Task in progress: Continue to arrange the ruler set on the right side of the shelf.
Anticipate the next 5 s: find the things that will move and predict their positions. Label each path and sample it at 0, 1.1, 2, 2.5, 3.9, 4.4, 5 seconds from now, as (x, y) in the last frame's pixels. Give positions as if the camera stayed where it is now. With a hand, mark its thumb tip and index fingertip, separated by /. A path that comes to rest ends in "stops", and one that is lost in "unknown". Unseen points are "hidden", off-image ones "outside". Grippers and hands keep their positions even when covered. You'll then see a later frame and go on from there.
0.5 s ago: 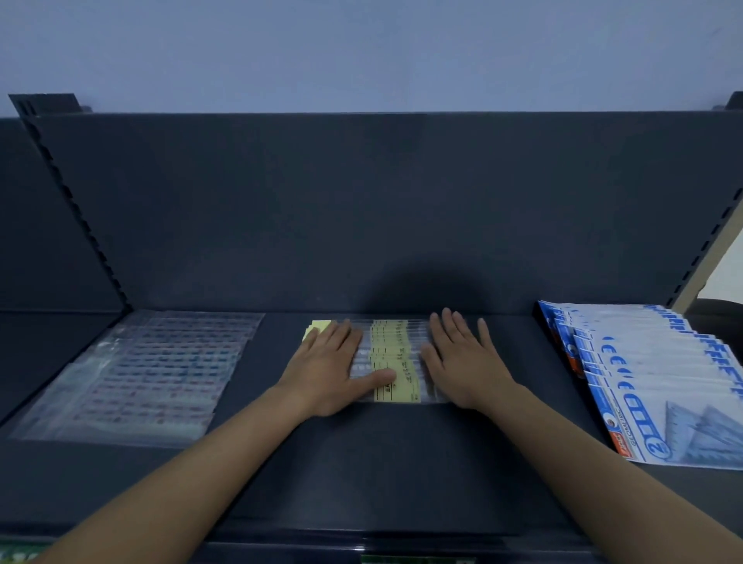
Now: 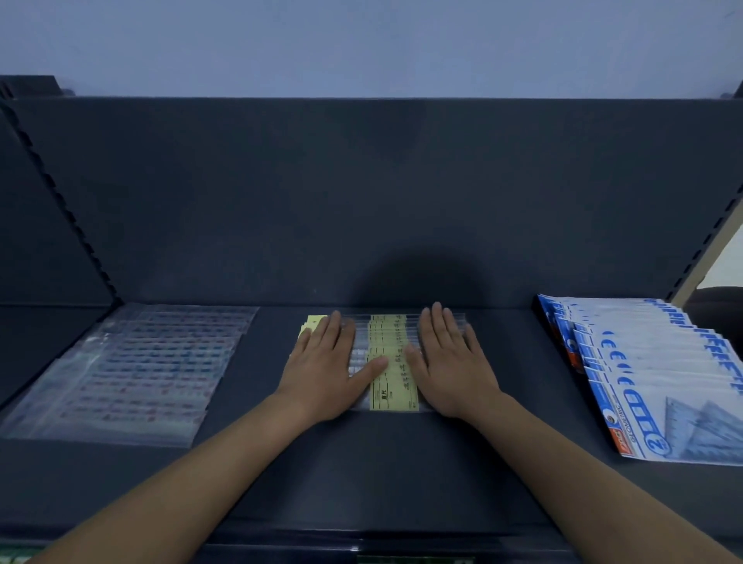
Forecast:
stack of clear packaged rulers with yellow labels: (381, 362) (383, 375) (380, 372) (388, 379) (381, 368) stops
stack of blue and white triangle ruler sets: (656, 373) (656, 373) (656, 373) (656, 373) (662, 348) (689, 337) (641, 334)
left hand: (383, 358)/(350, 313) (371, 348)/(343, 311) (359, 352)/(343, 321) (399, 327)/(386, 321) (639, 371)/(600, 304) (648, 383)/(631, 272) (606, 355)/(585, 307)
right hand: (408, 343)/(427, 305) (408, 354)/(427, 319) (414, 356)/(430, 323) (468, 349)/(469, 350) (716, 384)/(688, 314) (715, 389)/outside (688, 363)/(665, 296)

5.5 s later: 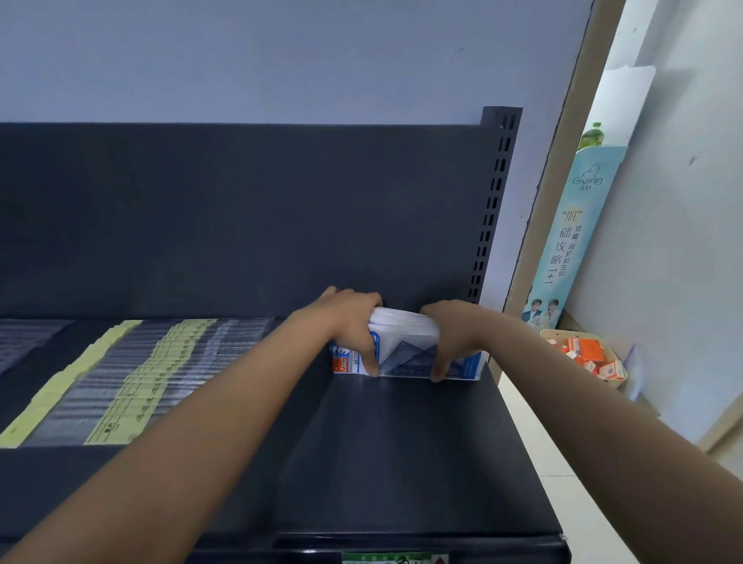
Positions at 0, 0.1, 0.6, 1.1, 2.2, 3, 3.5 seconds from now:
stack of blue and white triangle ruler sets: (406, 344) (406, 343) (409, 345) (410, 346) (402, 382) (396, 406) (398, 411)
left hand: (381, 374)/(380, 319) (383, 368)/(376, 328) (384, 368)/(391, 312) (390, 367)/(386, 326) (393, 332)/(375, 306) (377, 356)/(350, 330) (379, 363)/(354, 336)
right hand: (428, 379)/(419, 331) (428, 378)/(419, 332) (417, 378)/(414, 315) (416, 377)/(416, 322) (410, 336)/(420, 309) (407, 372)/(420, 338) (406, 384)/(425, 348)

